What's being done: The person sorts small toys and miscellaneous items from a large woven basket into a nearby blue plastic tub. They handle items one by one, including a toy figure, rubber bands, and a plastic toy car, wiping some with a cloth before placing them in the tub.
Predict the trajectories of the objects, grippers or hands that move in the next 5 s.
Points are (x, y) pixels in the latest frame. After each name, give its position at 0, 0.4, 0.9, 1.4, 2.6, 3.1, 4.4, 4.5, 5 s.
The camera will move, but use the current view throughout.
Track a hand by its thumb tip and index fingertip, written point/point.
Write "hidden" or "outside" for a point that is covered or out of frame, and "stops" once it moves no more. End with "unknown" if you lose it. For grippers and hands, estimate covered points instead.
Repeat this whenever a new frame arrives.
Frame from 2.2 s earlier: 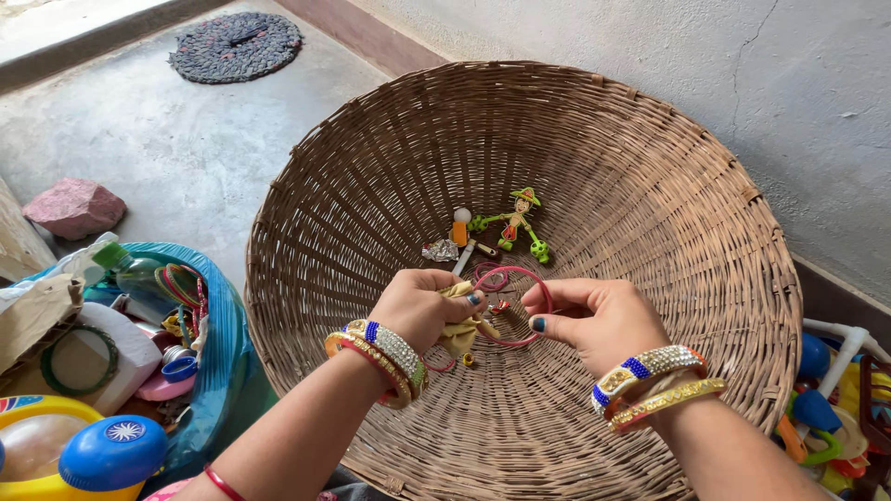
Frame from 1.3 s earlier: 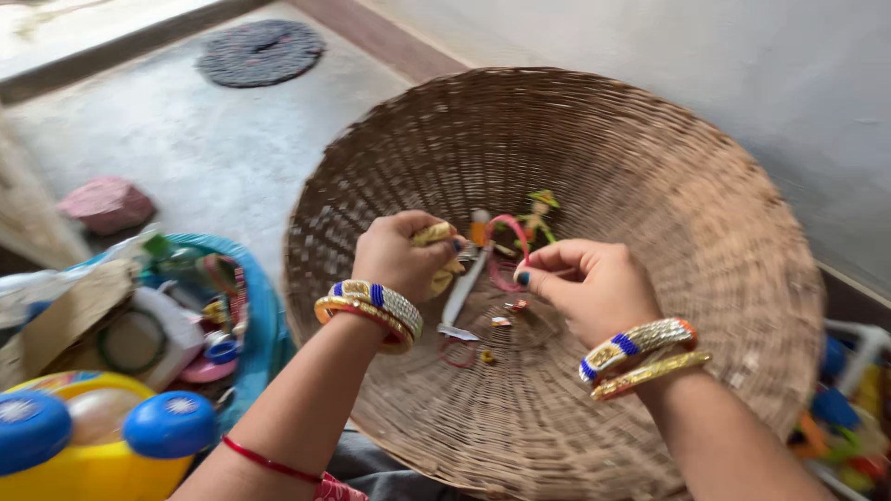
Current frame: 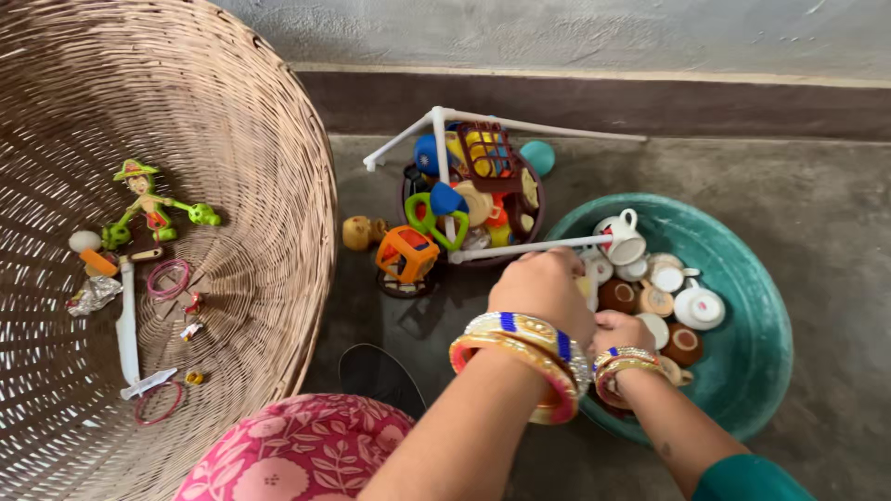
yellow wiping cloth: (585, 288) (586, 253) (230, 204) outside (235, 230) outside (71, 253) (91, 275) (64, 296)
green cartoon figure toy with hat: (149, 205) (149, 205) (149, 205) (149, 205) (185, 195) (48, 229) (29, 273) (9, 276) (102, 288)
left hand: (583, 303)/(576, 270) (582, 269)/(585, 237) (207, 185)/(210, 157) outside (250, 236)/(244, 222) (0, 319)/outside (80, 284)/(69, 252) (89, 296)/(74, 257) (62, 302)/(57, 277)
right hand: (588, 324)/(594, 321) (587, 313)/(594, 307) (422, 168)/(404, 134) (212, 234)/(189, 206) (368, 242)/(348, 214) (162, 240)/(163, 153) (171, 320)/(204, 310) (177, 320)/(208, 307) (186, 304)/(167, 292)

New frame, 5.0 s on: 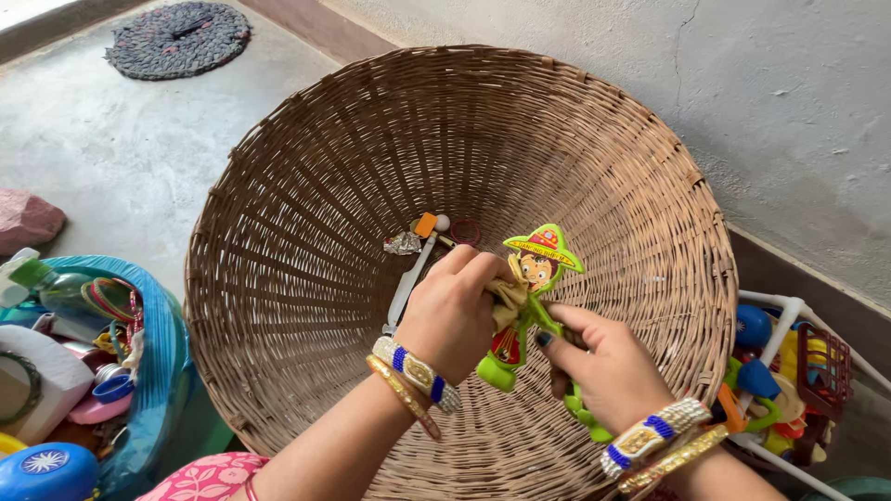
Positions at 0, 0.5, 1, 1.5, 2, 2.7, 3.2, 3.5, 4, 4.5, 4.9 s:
yellow wiping cloth: (508, 302) (520, 327) (538, 291) (497, 276) (489, 272) (475, 319) (456, 362) (495, 331) (448, 248) (491, 262) (543, 290)
green cartoon figure toy with hat: (525, 309) (554, 298) (560, 292) (538, 294) (532, 294) (545, 308) (577, 325) (578, 272) (553, 287) (529, 305) (540, 305)
left hand: (502, 303)/(515, 290) (498, 333)/(513, 315) (510, 302)/(535, 259) (471, 288)/(492, 258) (459, 285)/(470, 274) (465, 334)/(478, 289) (470, 389)/(501, 338) (509, 357)/(497, 310) (477, 272)/(442, 233) (498, 283)/(494, 261) (515, 300)/(542, 273)
right hand: (542, 344)/(523, 319) (578, 310)/(557, 308) (566, 316)/(549, 303) (553, 331)/(546, 308) (547, 323)/(526, 309) (576, 330)/(550, 325) (587, 334)/(572, 301) (584, 327)/(597, 234) (580, 298)/(557, 278) (558, 312)/(530, 286) (550, 325)/(531, 311)

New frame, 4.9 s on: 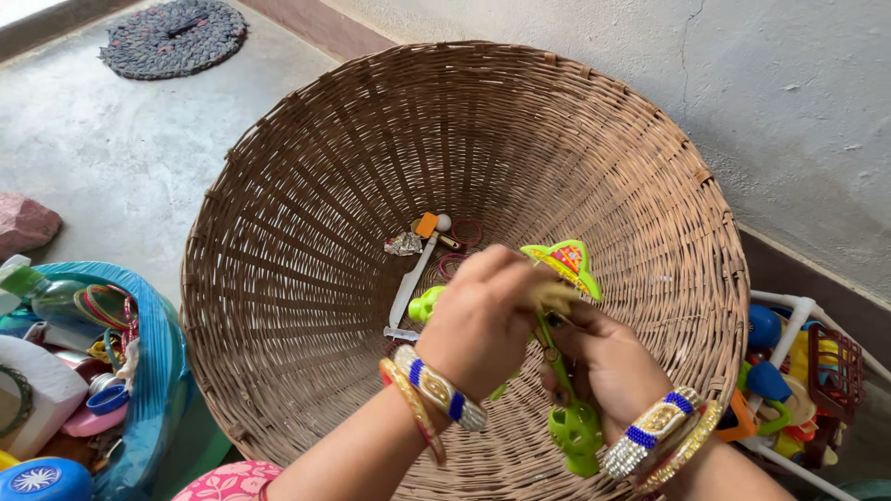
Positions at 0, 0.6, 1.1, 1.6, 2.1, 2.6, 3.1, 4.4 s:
yellow wiping cloth: (554, 295) (594, 336) (536, 292) (518, 317) (464, 265) (523, 234) (779, 343) (765, 285)
green cartoon figure toy with hat: (548, 309) (528, 286) (559, 297) (534, 309) (575, 297) (744, 237) outside (813, 354)
left hand: (524, 305)/(553, 277) (553, 333)/(576, 311) (518, 334)/(539, 303) (493, 321)/(513, 296) (480, 275)/(488, 256) (541, 237)/(554, 210) (787, 364)/(781, 338) (749, 305)/(778, 273)
right hand: (558, 329)/(540, 315) (553, 345)/(540, 320) (565, 309)/(545, 292) (555, 321)/(535, 299) (611, 298)/(590, 266) (869, 326)/(803, 297) outside (849, 440)/(888, 410)

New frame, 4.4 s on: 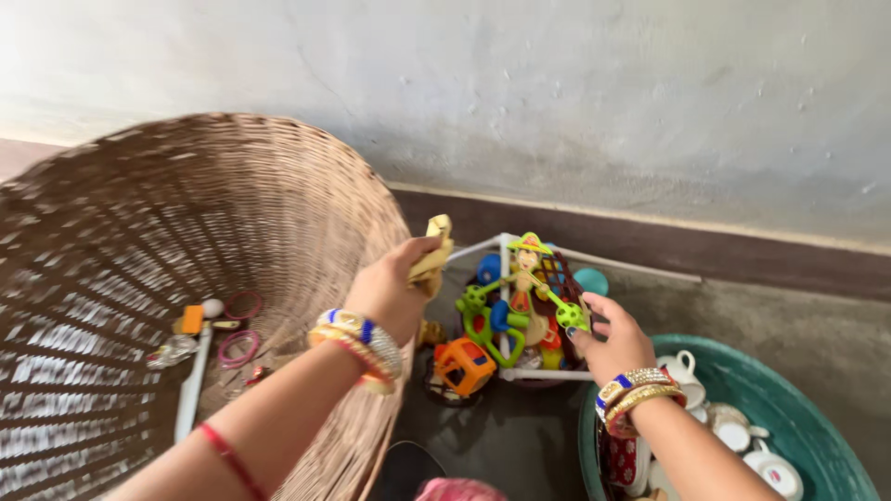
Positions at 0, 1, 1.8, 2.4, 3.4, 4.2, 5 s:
yellow wiping cloth: (432, 256) outside hidden hidden (156, 406) (80, 399) (127, 376)
green cartoon figure toy with hat: (526, 281) (494, 292) stops
white plastic toy knife: (194, 383) (194, 383) (194, 383) (208, 358) (103, 428) (128, 391) (129, 403)
left hand: (428, 278)/(436, 241) outside (223, 416)/(223, 410) (201, 404)/(203, 402) (156, 446)/(150, 424) (75, 413)/(79, 401) (126, 393)/(132, 377)
right hand: (575, 333)/(588, 295) (262, 363)/(255, 327) (275, 346)/(278, 314) (295, 352)/(290, 320) (248, 437)/(243, 424) (240, 416)/(252, 394) (245, 292)/(208, 384)

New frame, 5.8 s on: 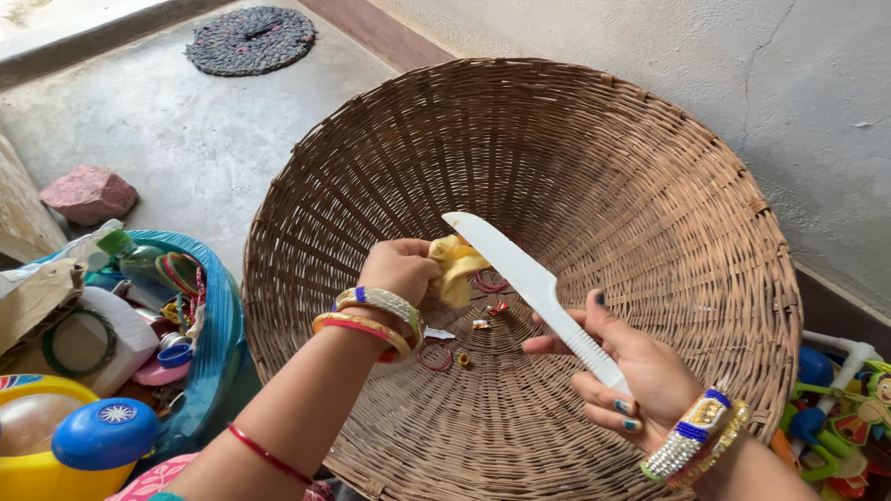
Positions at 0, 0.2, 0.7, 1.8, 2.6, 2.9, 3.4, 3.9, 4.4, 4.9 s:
yellow wiping cloth: (457, 267) (527, 311) (562, 376) (660, 326) (677, 379) (683, 395) (705, 339) (573, 191) (429, 242) hidden
white plastic toy knife: (533, 289) (530, 277) (560, 282) outside outside outside hidden hidden hidden hidden
left hand: (442, 268)/(450, 257) (515, 316)/(531, 306) (558, 363)/(549, 359) (670, 343)/(663, 343) (678, 403)/(674, 396) (692, 420)/(685, 415) (712, 369)/(715, 355) (586, 210)/(588, 202) (441, 245)/(434, 238) (434, 291)/(443, 279)
right hand: (602, 292)/(546, 315) (583, 321)/(549, 334) (563, 288)/(541, 284) outside outside outside outside (769, 355)/(833, 297) (580, 295)/(609, 241) (585, 284)/(601, 234)

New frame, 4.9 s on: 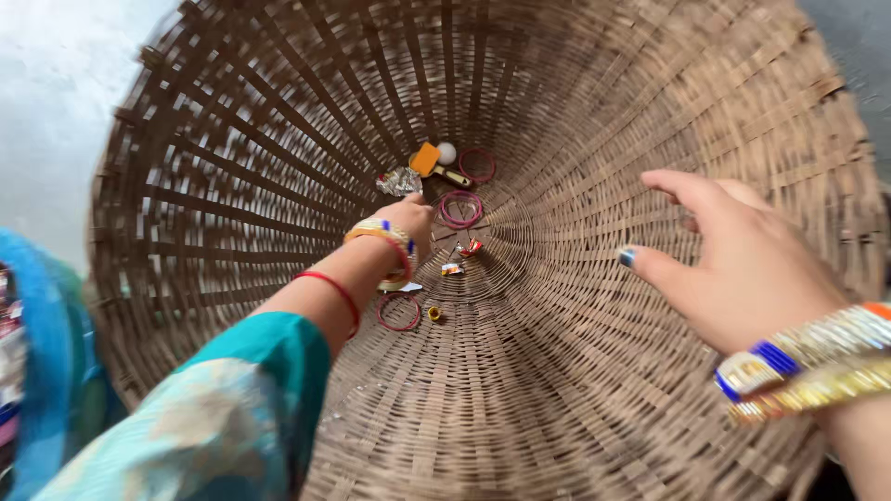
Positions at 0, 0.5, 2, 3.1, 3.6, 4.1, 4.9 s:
yellow wiping cloth: hidden hidden (260, 277) outside (25, 230) hidden hidden
pink bangle: (461, 209) (445, 211) (336, 315) outside hidden hidden hidden
left hand: (414, 246)/(424, 230) (442, 252)/(445, 244) (281, 298)/(290, 245) outside (33, 247)/(17, 228) (9, 285)/(9, 283) (386, 303)/(390, 291)
right hand: (636, 255)/(658, 174) (588, 271)/(600, 208) (457, 314)/(437, 270) (325, 357)/(319, 305) (330, 355)/(325, 305) (341, 348)/(337, 298) (563, 243)/(565, 218)

